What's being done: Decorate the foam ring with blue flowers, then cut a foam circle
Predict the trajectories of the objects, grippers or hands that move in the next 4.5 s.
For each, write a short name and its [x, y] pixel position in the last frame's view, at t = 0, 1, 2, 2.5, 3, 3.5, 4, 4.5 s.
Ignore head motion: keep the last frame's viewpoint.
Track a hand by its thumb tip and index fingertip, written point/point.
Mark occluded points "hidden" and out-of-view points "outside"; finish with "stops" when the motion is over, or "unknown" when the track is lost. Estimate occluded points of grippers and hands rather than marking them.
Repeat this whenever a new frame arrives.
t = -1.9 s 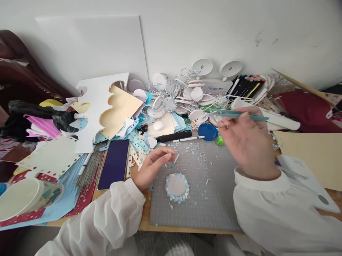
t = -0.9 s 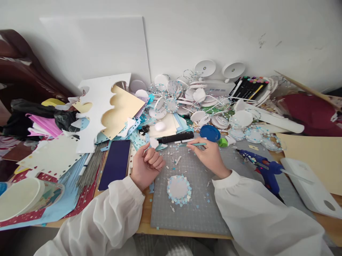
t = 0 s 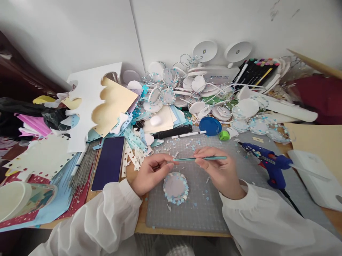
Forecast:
teal tweezers: [202, 159] [201, 157] [210, 160] [166, 188] [153, 186] [153, 186] [157, 194] [159, 197]
blue hot glue gun: [270, 161] [270, 161] [270, 161] [270, 161] [270, 161] [278, 152] [214, 156] [215, 159]
tiny blue paper flower: [174, 161] [174, 162] [179, 152] hidden hidden hidden [173, 163] [176, 168]
left hand: [175, 163]/[178, 165] [174, 164]/[177, 169] [175, 161]/[179, 166] [167, 157]/[166, 172] [167, 160]/[162, 175] [168, 160]/[162, 176] [174, 170]/[164, 184] [177, 174]/[165, 189]
right hand: [196, 159]/[196, 159] [198, 158]/[197, 157] [200, 159]/[200, 160] [183, 183]/[168, 183] [263, 178]/[286, 179] [247, 153]/[266, 163] [206, 163]/[215, 174] [208, 164]/[217, 176]

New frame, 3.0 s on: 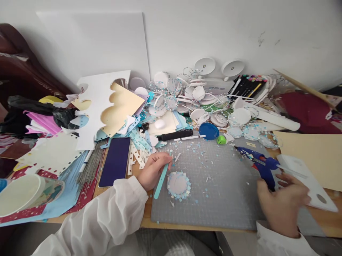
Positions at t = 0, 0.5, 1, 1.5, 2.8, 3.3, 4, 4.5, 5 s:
teal tweezers: [161, 180] [162, 180] [164, 188] [167, 190] [167, 188] [169, 185] [188, 182] [218, 146] [207, 155]
blue hot glue gun: [262, 162] [269, 153] [215, 155] [215, 158] [249, 153] [258, 161] stops
tiny blue paper flower: hidden hidden [178, 161] [182, 165] [178, 159] hidden hidden [194, 154] [189, 172]
left hand: [174, 157]/[169, 171] [175, 157]/[169, 172] [180, 167]/[170, 180] [183, 170]/[172, 184] [180, 167]/[173, 181] [175, 159]/[174, 173] [177, 159]/[168, 175] [182, 206]/[184, 172] [186, 202]/[193, 171]
right hand: [258, 179]/[276, 179] [243, 155]/[259, 164] [207, 163]/[215, 172] [209, 164]/[217, 175] [237, 157]/[248, 165] [249, 182]/[262, 187] [185, 173]/[176, 171] [213, 147]/[212, 148] [203, 157]/[201, 157]

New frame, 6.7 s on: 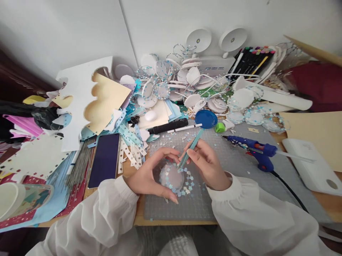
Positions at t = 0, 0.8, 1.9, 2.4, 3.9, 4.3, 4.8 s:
teal tweezers: [191, 148] [191, 146] [209, 132] [203, 136] [200, 148] [198, 145] [195, 146]
flower-decorated foam ring: [177, 180] [175, 168] [180, 182] [183, 185] stops
left hand: [177, 208]/[179, 153] [178, 187]/[178, 151] [179, 198]/[183, 164] [180, 208]/[185, 168] [170, 159]/[175, 158] stops
right hand: [189, 149]/[186, 151] [189, 146]/[188, 148] [199, 133]/[203, 135] [196, 138]/[199, 140] [191, 150]/[196, 149] [192, 148]/[196, 144] [189, 149]/[195, 147]

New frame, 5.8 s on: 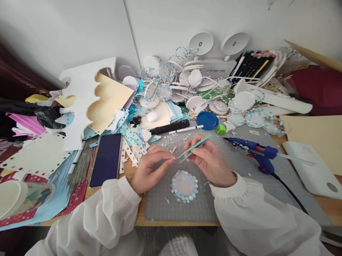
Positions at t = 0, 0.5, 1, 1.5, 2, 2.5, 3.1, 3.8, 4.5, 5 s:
teal tweezers: [193, 147] [194, 145] [198, 145] [198, 147] [199, 148] [209, 145] [170, 186] [155, 177] [157, 183] [158, 188]
blue hot glue gun: [260, 151] [260, 151] [260, 151] [260, 151] [260, 151] [260, 151] [260, 151] [260, 151] [248, 141] [221, 153]
tiny blue paper flower: [175, 159] [174, 158] [174, 157] [174, 157] [175, 156] [180, 148] [167, 153] hidden hidden [177, 162]
left hand: [173, 161]/[177, 160] [172, 161]/[177, 161] [172, 160]/[177, 160] [173, 160]/[178, 162] [173, 160]/[178, 161] [174, 161]/[178, 163] [171, 160]/[172, 171] [168, 152]/[164, 167] [173, 162]/[169, 177] [175, 166]/[171, 181]
right hand: [191, 148]/[196, 146] [193, 146]/[196, 142] [191, 147]/[194, 146] [190, 149]/[192, 150] [189, 149]/[192, 151] [198, 145]/[204, 147] [169, 186]/[166, 190] [252, 166]/[247, 161] [229, 147]/[243, 160] [210, 158]/[216, 167]

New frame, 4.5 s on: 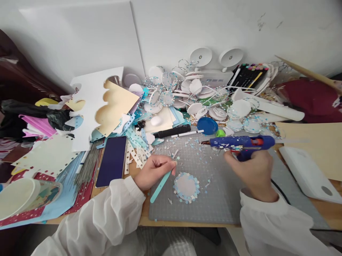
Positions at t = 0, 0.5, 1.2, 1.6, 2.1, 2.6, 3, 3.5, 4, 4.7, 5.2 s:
teal tweezers: [162, 183] [163, 188] [163, 189] [163, 189] [164, 188] [165, 190] [165, 188] [178, 185] [210, 146] [204, 153] [202, 157]
blue hot glue gun: [244, 144] [220, 156] [220, 156] [218, 157] [256, 151] stops
flower-decorated foam ring: [186, 187] [186, 187] [186, 187] [186, 187] [186, 187] [186, 187] [186, 187] [186, 187] [186, 187] [180, 182] [182, 183]
tiny blue paper flower: hidden [180, 163] [181, 164] [180, 164] hidden hidden hidden hidden [189, 161] [186, 170] [183, 173]
left hand: [176, 163]/[173, 178] [179, 167]/[174, 182] [180, 168]/[175, 183] [180, 168]/[175, 182] [178, 165]/[175, 180] [176, 163]/[176, 178] [174, 160]/[165, 175] [173, 156]/[162, 172] [190, 209]/[190, 169] [188, 197]/[186, 169] [190, 201]/[187, 171]
right hand: [228, 150]/[241, 163] [211, 161]/[216, 169] [209, 161]/[216, 169] [210, 160]/[212, 158] [241, 153]/[250, 157] [251, 186]/[253, 183] [182, 181]/[172, 178] [180, 178]/[175, 176] [205, 149]/[206, 148] [201, 156]/[200, 155] [197, 162]/[196, 160]

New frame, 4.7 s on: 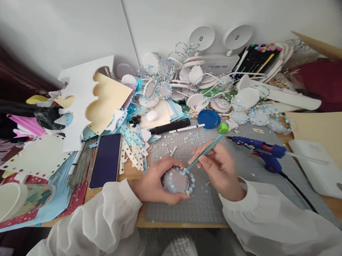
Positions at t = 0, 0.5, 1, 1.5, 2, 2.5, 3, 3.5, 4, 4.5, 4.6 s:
teal tweezers: [204, 152] [202, 157] [203, 157] [213, 175] [209, 182] [208, 187] [210, 184] [221, 156] [207, 150] [198, 158] [197, 158]
flower-decorated foam ring: [178, 183] [180, 184] [179, 184] [177, 188] [176, 190] [176, 188] [176, 183] [178, 178] [177, 183] stops
left hand: [186, 199]/[185, 169] [188, 205]/[186, 171] [188, 206]/[186, 171] [182, 200]/[183, 173] [183, 198]/[184, 174] [183, 198]/[184, 174] [183, 195]/[182, 168] [185, 198]/[182, 165] [185, 219]/[192, 169] [175, 169]/[175, 165] [175, 168]/[173, 165]
right hand: [201, 156]/[200, 155] [196, 162]/[195, 161] [198, 163]/[198, 159] [196, 178]/[200, 173] [195, 181]/[193, 179] [194, 182]/[189, 187] [195, 180]/[193, 181] [208, 161]/[215, 155] [205, 153]/[205, 147] [193, 165]/[195, 160] [193, 165]/[195, 159]

